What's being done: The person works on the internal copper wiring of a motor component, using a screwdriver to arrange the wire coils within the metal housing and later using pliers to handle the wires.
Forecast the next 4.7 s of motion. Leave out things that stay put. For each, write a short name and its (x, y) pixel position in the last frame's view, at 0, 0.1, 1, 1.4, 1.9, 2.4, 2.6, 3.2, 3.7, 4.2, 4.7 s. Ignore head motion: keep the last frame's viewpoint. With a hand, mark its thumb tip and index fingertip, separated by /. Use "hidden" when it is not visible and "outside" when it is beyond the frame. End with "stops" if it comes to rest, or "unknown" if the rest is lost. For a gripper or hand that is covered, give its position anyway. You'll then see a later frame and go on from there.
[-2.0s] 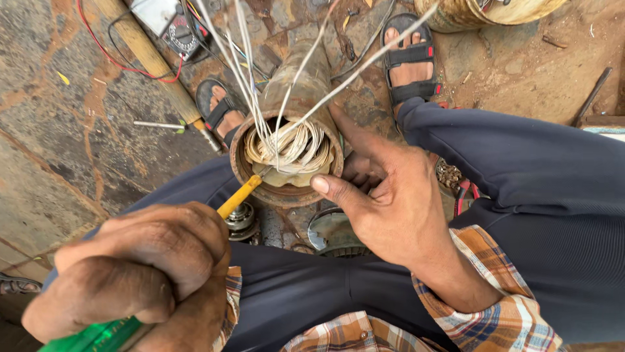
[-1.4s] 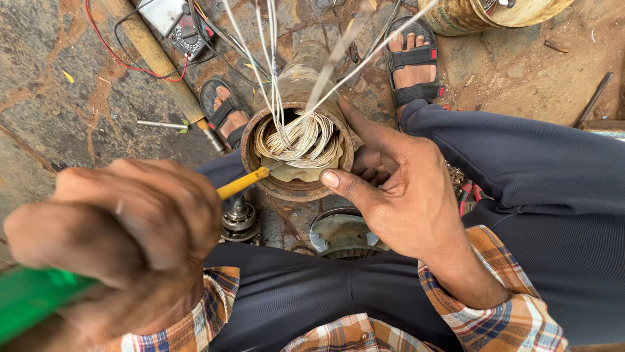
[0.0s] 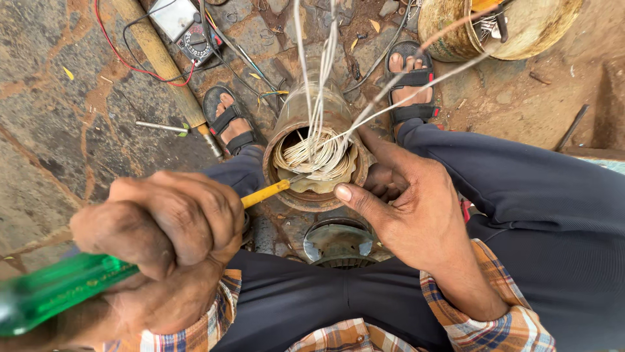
green-handled screwdriver with yellow shaft: (181, 233) (172, 225) (187, 301) (183, 292) (154, 301) (94, 317) (102, 326) (183, 287) (266, 274) (250, 283) (252, 286)
cylindrical motor housing with white wire coils: (315, 152) (316, 146) (319, 139) (327, 139) (302, 150) (308, 148) (308, 148) (311, 144) (309, 142) (301, 148) (296, 157)
left hand: (58, 299)/(153, 265) (54, 287)/(149, 259) outside/(224, 315) outside/(191, 307) outside/(140, 339) outside/(116, 332) outside/(127, 341) (135, 344)/(206, 306) (291, 288)/(271, 267) (276, 285)/(265, 267) (282, 299)/(262, 281)
right hand: (343, 191)/(358, 127) (343, 189)/(359, 125) (339, 207)/(327, 175) (343, 203)/(333, 170) (339, 206)/(333, 187) (367, 211)/(355, 191) (357, 220)/(355, 178) (365, 206)/(365, 168) (374, 190)/(363, 161) (375, 189)/(369, 167) (367, 197)/(365, 168)

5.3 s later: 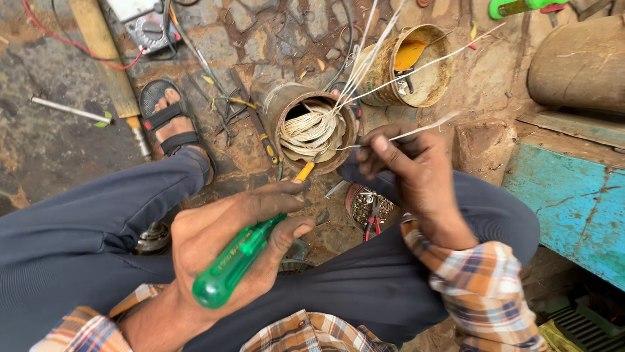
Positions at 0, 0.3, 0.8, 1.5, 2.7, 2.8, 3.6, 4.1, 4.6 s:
green-handled screwdriver with yellow shaft: (276, 213) (281, 221) (286, 221) (280, 237) (228, 148) (226, 146) (240, 168) (240, 163) (221, 145)
cylindrical motor housing with white wire coils: (305, 122) (305, 122) (305, 122) (296, 123) (293, 121) (291, 121) (285, 119) (286, 119) (291, 123)
left hand: (309, 223)/(291, 202) (310, 231)/(298, 211) (317, 239)/(304, 210) (314, 265)/(288, 223) (255, 132)/(250, 128) (245, 118)/(242, 126) (267, 151)/(259, 156) (261, 145)/(253, 151) (226, 106)/(240, 124)
right hand: (376, 141)/(368, 144) (352, 143)/(343, 162) (345, 168)/(338, 146) stops

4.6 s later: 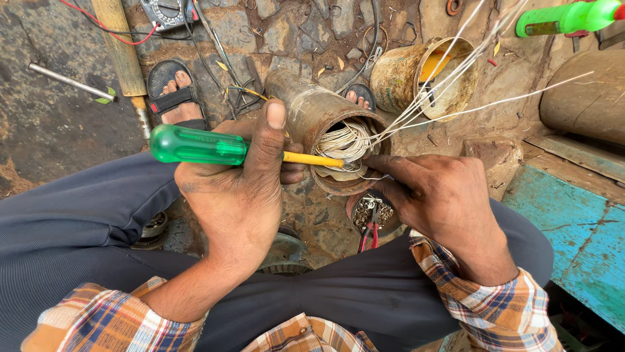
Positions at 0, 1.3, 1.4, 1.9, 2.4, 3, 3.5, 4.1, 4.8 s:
green-handled screwdriver with yellow shaft: (262, 154) (253, 129) (250, 130) (191, 202) (280, 207) (272, 193) (268, 193) (266, 284) (361, 205)
cylindrical motor housing with white wire coils: (330, 132) (324, 126) (324, 126) (312, 125) (322, 134) (341, 133) (345, 129) (319, 136) (316, 139)
left hand: (275, 113)/(283, 131) (260, 86)/(276, 118) (257, 88)/(276, 118) (214, 146)/(209, 205) (312, 179)/(287, 196) (305, 159)/(285, 177) (293, 161)/(262, 192) (260, 326)/(228, 340) (403, 280)/(364, 258)
right hand: (378, 188)/(371, 160) (364, 198)/(358, 184) (366, 188)/(363, 178) (352, 167)/(352, 161) (362, 187)/(365, 175) (358, 179)/(369, 171) (382, 167)/(381, 163) (324, 211)/(320, 168) (335, 212)/(314, 164)

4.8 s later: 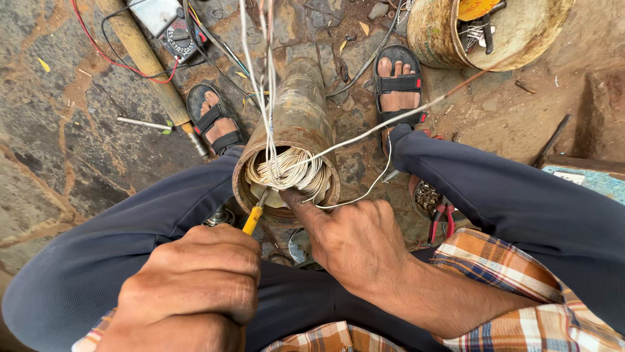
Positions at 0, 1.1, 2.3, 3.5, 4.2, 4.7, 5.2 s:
green-handled screwdriver with yellow shaft: (229, 264) (154, 218) (173, 238) (140, 274) (259, 277) (355, 269) (373, 264)
left hand: outside/(210, 330) (122, 185)/(145, 248) (149, 185)/(180, 238) (121, 315)/(116, 330) (308, 335)/(284, 320) (396, 321)/(352, 302) (403, 305)/(372, 290)
right hand: (321, 228)/(282, 183) (311, 216)/(287, 192) (313, 219)/(291, 199) (308, 214)/(287, 193) (319, 213)/(292, 186) (312, 245)/(294, 205) (309, 237)/(283, 190)

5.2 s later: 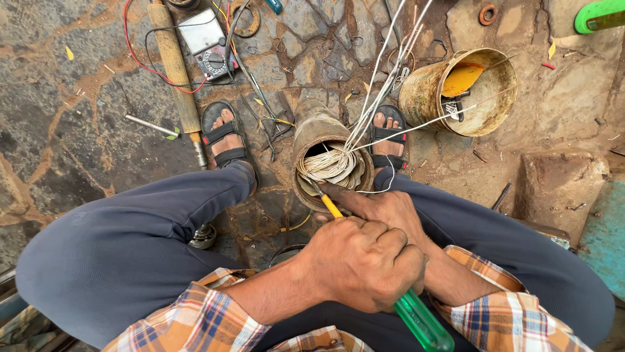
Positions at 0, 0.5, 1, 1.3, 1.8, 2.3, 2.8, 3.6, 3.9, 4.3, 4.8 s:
green-handled screwdriver with yellow shaft: (376, 262) (376, 269) (390, 256) (398, 258) (390, 263) (388, 269) (356, 295) (326, 190) (329, 208) stops
cylindrical motor housing with white wire coils: (329, 158) (333, 161) (328, 157) (330, 163) (327, 162) (324, 171) (311, 191) (319, 143) (335, 139) (327, 152) (328, 146)
left hand: (412, 277)/(391, 262) (399, 302)/(395, 274) (415, 301)/(405, 267) (424, 277)/(401, 265) (398, 295)/(393, 275) (406, 304)/(394, 287) (381, 343)/(370, 329) (326, 190)/(323, 185) (287, 120)/(287, 112) (299, 168)/(316, 122) (317, 172)/(304, 128)
right hand: (334, 226)/(318, 186) (333, 239)/(323, 199) (341, 237)/(333, 201) (345, 235)/(340, 201) (343, 233)/(337, 200) (333, 241)/(323, 207) (362, 221)/(365, 199) (329, 164)/(343, 110) (320, 164)/(340, 120) (316, 171)/(318, 130) (325, 168)/(303, 125)

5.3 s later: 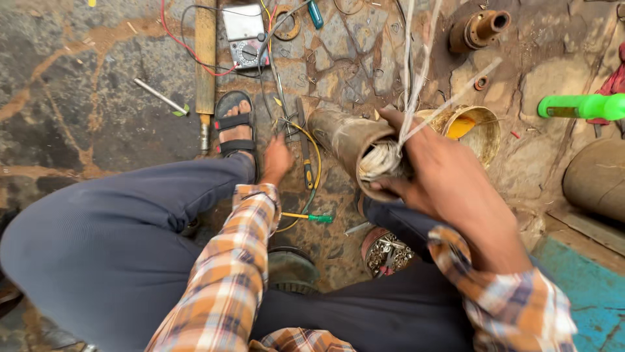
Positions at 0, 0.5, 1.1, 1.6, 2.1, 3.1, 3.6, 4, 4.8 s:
cylindrical motor housing with white wire coils: (359, 149) (359, 145) (359, 145) (377, 157) (383, 151) (381, 149) (380, 148) (375, 147) (382, 157)
dark metal pliers: (277, 137) (265, 150) (388, 248) (449, 219) (440, 203) (425, 200) (419, 201) (413, 206) outside
left hand: (294, 150)/(285, 134) (262, 132)/(262, 131) (385, 228)/(386, 222) (362, 204)/(372, 109) (388, 189)/(405, 117) (378, 202)/(402, 119) (388, 200)/(404, 120) (396, 201)/(396, 122) (365, 194)/(381, 139)
right hand: (384, 183)/(387, 114) (461, 132)/(470, 102) (464, 251)/(421, 183) (534, 234)/(571, 210) (484, 228)/(536, 203) (457, 216)/(498, 187) (457, 221)/(496, 209) (456, 225)/(484, 238) (576, 300)/(613, 321)

